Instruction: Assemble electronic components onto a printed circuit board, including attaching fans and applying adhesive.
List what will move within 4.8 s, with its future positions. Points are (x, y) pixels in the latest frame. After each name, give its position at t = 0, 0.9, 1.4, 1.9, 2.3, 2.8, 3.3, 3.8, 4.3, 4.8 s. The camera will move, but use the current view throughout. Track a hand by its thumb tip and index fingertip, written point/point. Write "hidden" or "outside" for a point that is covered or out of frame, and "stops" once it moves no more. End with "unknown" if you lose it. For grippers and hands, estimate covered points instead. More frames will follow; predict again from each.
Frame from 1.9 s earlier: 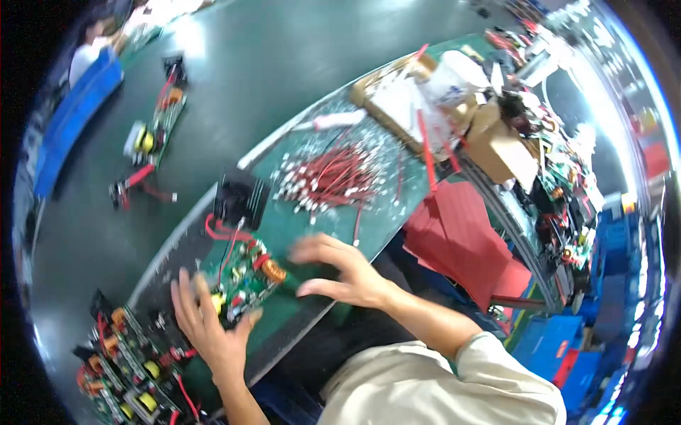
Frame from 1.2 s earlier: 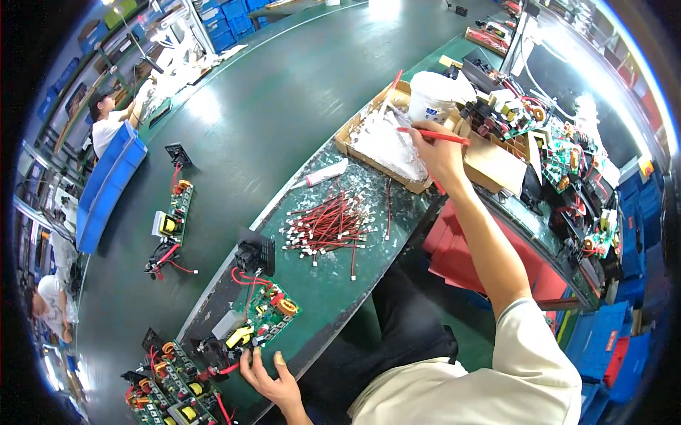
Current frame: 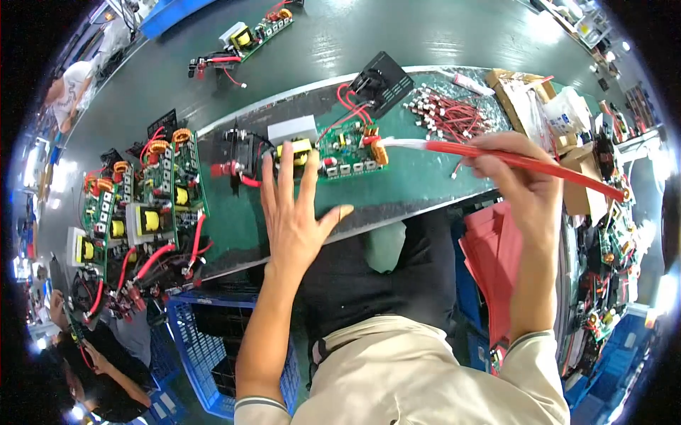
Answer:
green circuit board assembly with fan and black end panels: (325, 152) (325, 152) (325, 152) (325, 152) (325, 152) (325, 152) (316, 143) (284, 24) (252, 19) (252, 19)
green circuit board assembly with fan and black end panels: (247, 40) (247, 40) (247, 40) (247, 40) (247, 40) (247, 40) (247, 40) (247, 40) (247, 40) (141, 95)
long red-handled brush: (500, 158) (450, 176) (423, 174) (450, 179) (432, 152) (599, 149) (533, 152) (532, 142) stops
left hand: (343, 208)/(315, 153) (351, 202)/(319, 151) (352, 203)/(303, 143) (350, 204)/(302, 145) (351, 204)/(303, 144) (289, 173)/(238, 126) (224, 133)/(213, 113) (198, 31)/(192, 26) (184, 55)/(171, 69) (132, 135)/(122, 144)
right hand: (485, 159)/(481, 145) (400, 170)/(401, 156) (369, 173)/(364, 164) (412, 173)/(401, 165) (369, 176)/(362, 164) (577, 128)/(579, 112) (535, 149)/(537, 130) (509, 165)/(505, 143) (226, 100)/(216, 114) (171, 212)/(165, 230)

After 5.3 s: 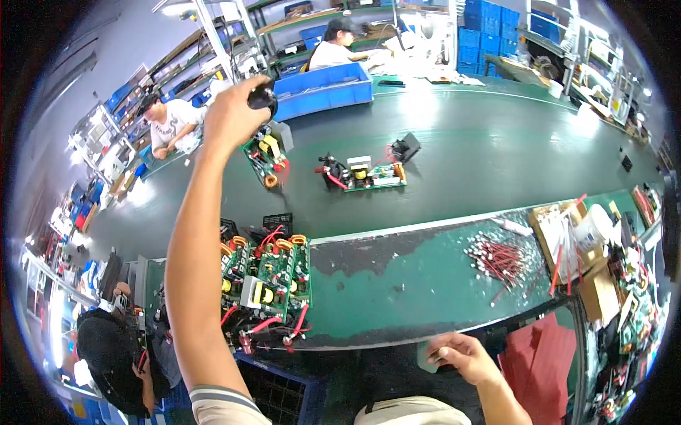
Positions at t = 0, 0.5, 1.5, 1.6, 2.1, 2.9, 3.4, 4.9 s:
green circuit board assembly with fan and black end panels: (268, 147) (438, 302) (416, 280) (416, 281) (412, 290) (414, 288) (429, 288) (423, 274)
left hand: (261, 113)/(261, 83) (401, 242)/(415, 203) (376, 250)/(376, 234) (376, 252)/(377, 236) (382, 254)/(381, 242) (430, 262)/(422, 229) (424, 303)/(430, 273) (409, 251)/(411, 227)
right hand: (441, 350)/(431, 343) (498, 266)/(484, 252) (415, 235)/(413, 214) (416, 236)/(414, 214) (424, 256)/(429, 236) (434, 186)/(428, 179) (366, 258)/(379, 262) (426, 259)/(421, 256)

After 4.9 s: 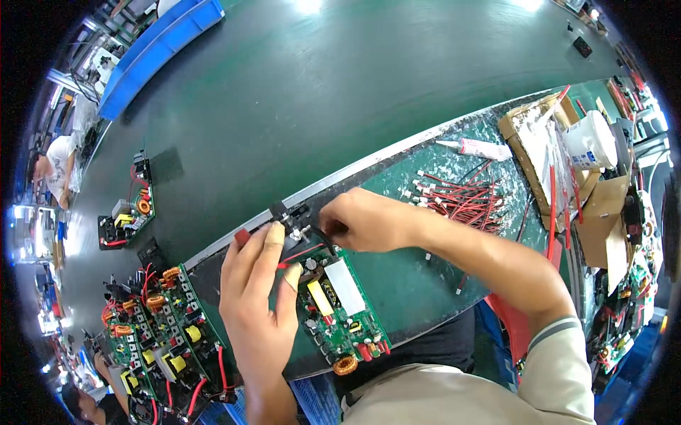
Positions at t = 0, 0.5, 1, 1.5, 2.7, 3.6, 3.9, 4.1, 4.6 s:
green circuit board assembly with fan and black end panels: (330, 294) (335, 296) (340, 301) (342, 300) (339, 306) (339, 299) (348, 314) (355, 333) (355, 333)
white adhesive tube: (481, 150) (481, 150) (481, 150) (481, 150) (481, 150) (481, 150) (481, 150) (462, 140) (384, 259)
left hand: (290, 270)/(276, 230) (302, 276)/(290, 237) (334, 280)/(298, 212) (340, 281)/(291, 221) (328, 269)/(278, 228) (325, 258)/(276, 215) (328, 268)/(272, 235) (312, 283)/(242, 266) (340, 254)/(272, 197)
right hand: (337, 238)/(329, 233) (349, 240)/(346, 239) (349, 243)/(343, 239) (349, 244)/(350, 243) (340, 238)/(335, 222) (329, 238)/(331, 223) (414, 148)/(412, 107) (464, 139)/(461, 126) (388, 262)/(454, 205)

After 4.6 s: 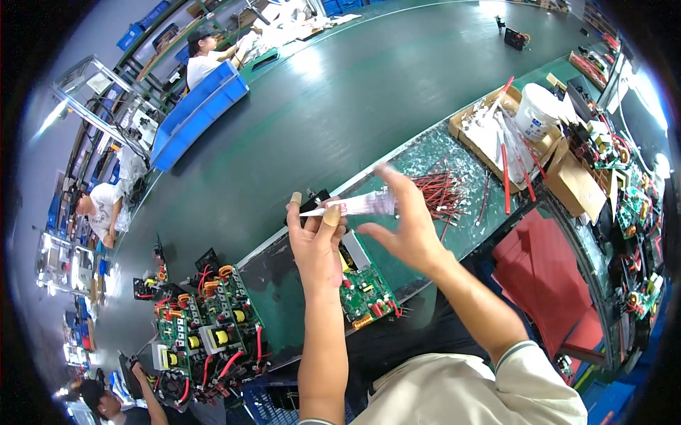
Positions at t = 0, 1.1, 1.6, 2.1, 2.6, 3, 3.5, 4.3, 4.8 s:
green circuit board assembly with fan and black end panels: (356, 271) (346, 255) (345, 256) (346, 257) (347, 263) (335, 276) (316, 284) (337, 290) (324, 277)
white adhesive tube: (360, 205) (390, 233) (390, 232) (391, 231) (430, 145) (430, 151) stops
red and black wire with white connectors: hidden hidden hidden hidden hidden hidden (438, 121) (480, 170) (450, 226)
left hand: (338, 210)/(301, 195) (356, 270)/(337, 249) (359, 270)/(338, 249) (360, 269)/(338, 249) (364, 272)/(359, 246) (335, 261)/(316, 248) (390, 296)/(379, 250) (427, 298)/(432, 270) (399, 219)/(380, 192)
right hand: (370, 217)/(383, 164) (399, 227)/(388, 226) (399, 225)/(389, 226) (399, 224)/(390, 225) (432, 132)/(436, 133) (417, 170)/(421, 168) (435, 124)/(435, 126) (489, 166)/(480, 163) (457, 228)/(451, 230)

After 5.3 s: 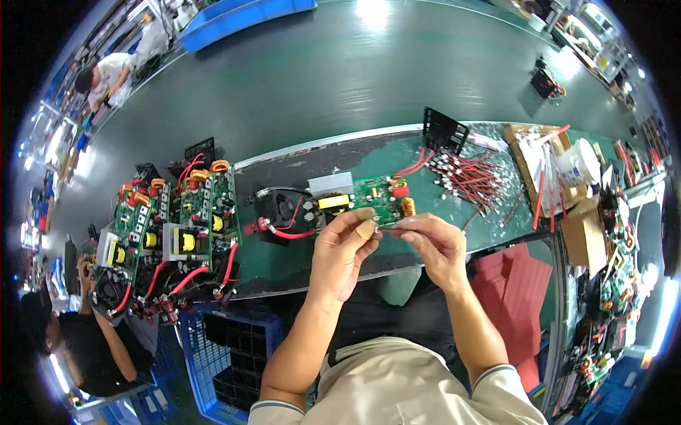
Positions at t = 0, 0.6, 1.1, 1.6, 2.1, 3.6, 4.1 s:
red and black wire with white connectors: (389, 228) (387, 200) (373, 202) (368, 199) (386, 185) (387, 182) (396, 193)
left hand: (366, 225)/(369, 211) (371, 260)/(373, 218) (364, 252)/(357, 202) (365, 249)/(358, 203) (359, 218)/(354, 192) (391, 190)/(397, 177) (400, 192)/(405, 181)
right hand: (403, 238)/(398, 221) (371, 198)/(367, 188) (365, 202)/(361, 192) (365, 203)/(361, 191) (367, 181)/(371, 174) (440, 136)/(446, 134) (426, 190)/(423, 181)

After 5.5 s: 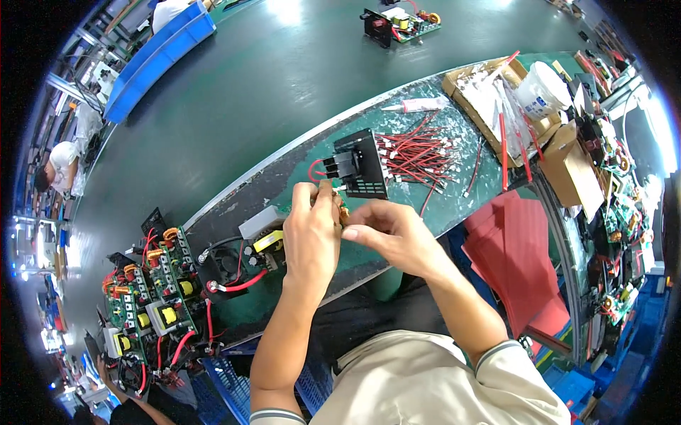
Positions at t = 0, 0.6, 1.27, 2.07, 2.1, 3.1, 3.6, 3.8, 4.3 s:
green circuit board assembly with fan and black end panels: (277, 236) (274, 235) (274, 236) (271, 235) (271, 235) (279, 237) (292, 236) (293, 235) (298, 237)
red and black wire with white connectors: (332, 195) (336, 211) (341, 204) hidden hidden hidden (311, 193) stops
left hand: (331, 204)/(328, 179) (331, 216)/(337, 198) (334, 214)/(342, 202) (325, 199)/(331, 184) (323, 196)/(330, 181) (320, 199)/(324, 188) (317, 199)/(306, 168) (324, 267)/(290, 212) (329, 249)/(290, 213)
right hand: (348, 235)/(352, 229) (340, 227)/(340, 231) (388, 232)/(395, 222) (353, 197)/(357, 169) (351, 194)/(354, 167) (353, 198)/(349, 164) (357, 178)/(365, 173) (361, 228)/(373, 205) (348, 250)/(333, 199)

